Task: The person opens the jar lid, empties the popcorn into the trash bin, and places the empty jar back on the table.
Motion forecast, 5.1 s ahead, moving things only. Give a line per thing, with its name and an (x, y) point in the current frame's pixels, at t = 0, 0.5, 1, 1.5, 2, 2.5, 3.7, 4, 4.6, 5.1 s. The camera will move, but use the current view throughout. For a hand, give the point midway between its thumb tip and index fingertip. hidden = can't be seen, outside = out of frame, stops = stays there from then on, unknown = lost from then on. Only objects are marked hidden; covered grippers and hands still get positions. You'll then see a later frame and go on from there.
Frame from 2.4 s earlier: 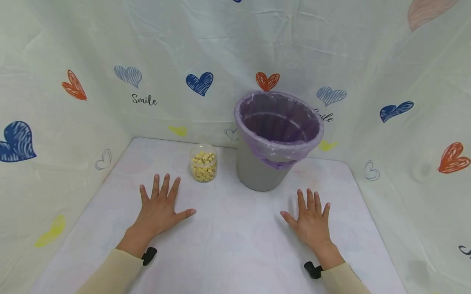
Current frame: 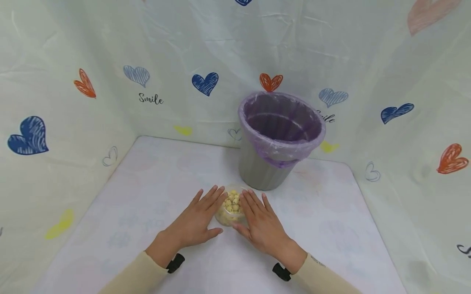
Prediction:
clear plastic jar: (230, 209) (239, 207) (248, 210) (243, 215) (240, 216) (238, 216) (235, 214) stops
clear plastic jar lid: (233, 199) (246, 202) (261, 211) (254, 217) (251, 218) (249, 215) (246, 214) stops
yellow popcorn: (231, 207) (239, 207) (247, 211) (241, 215) (239, 216) (237, 218) (234, 215) stops
left hand: (221, 214) (233, 211) (245, 211) (240, 217) (238, 217) (236, 215) (233, 214) stops
right hand: (235, 212) (249, 217) (258, 216) (249, 220) (246, 221) (245, 218) (243, 218) (243, 216) stops

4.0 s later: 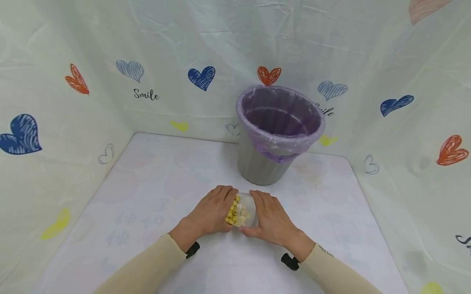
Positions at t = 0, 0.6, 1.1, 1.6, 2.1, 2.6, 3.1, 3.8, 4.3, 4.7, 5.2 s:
clear plastic jar: (235, 211) (235, 209) (234, 208) (233, 208) (233, 208) (233, 205) (229, 201) (229, 200) (229, 200) (225, 195) (214, 159)
clear plastic jar lid: (247, 210) (248, 209) (247, 208) (246, 208) (245, 208) (251, 206) (285, 201) (297, 198) (297, 198) (303, 202) (303, 202)
yellow popcorn: (233, 212) (234, 210) (232, 209) (231, 209) (232, 209) (233, 207) (229, 203) (229, 203) (229, 202) (225, 198) (215, 162)
left hand: (232, 210) (231, 210) (230, 209) (230, 208) (230, 208) (228, 206) (221, 202) (222, 203) (221, 202) (217, 198) (204, 162)
right hand: (242, 212) (243, 211) (242, 211) (240, 213) (241, 212) (248, 208) (280, 199) (297, 199) (296, 199) (306, 183) (326, 129)

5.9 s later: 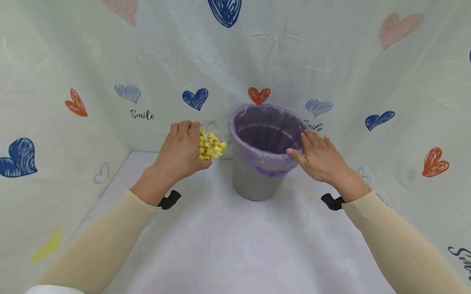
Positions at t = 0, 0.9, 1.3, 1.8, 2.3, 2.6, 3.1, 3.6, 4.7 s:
clear plastic jar: (210, 142) (222, 112) (237, 115) (240, 115) (245, 117) (246, 117) stops
yellow popcorn: (210, 145) (226, 118) (240, 124) (241, 124) (242, 126) (243, 127) (243, 129) (244, 132) (249, 133)
left hand: (200, 145) (217, 113) (231, 114) (234, 114) (239, 108) (240, 107) (242, 108) stops

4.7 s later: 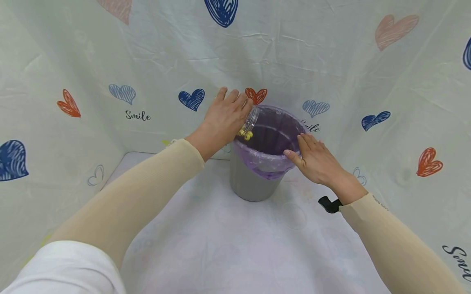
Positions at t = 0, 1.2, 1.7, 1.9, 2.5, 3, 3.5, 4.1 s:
clear plastic jar: (246, 118) (252, 121) (252, 122) (251, 120) (250, 122) (244, 113) (200, 139) (206, 190)
left hand: (241, 111) (250, 116) (250, 117) (248, 117) (247, 120) (238, 106) (194, 145) (199, 195)

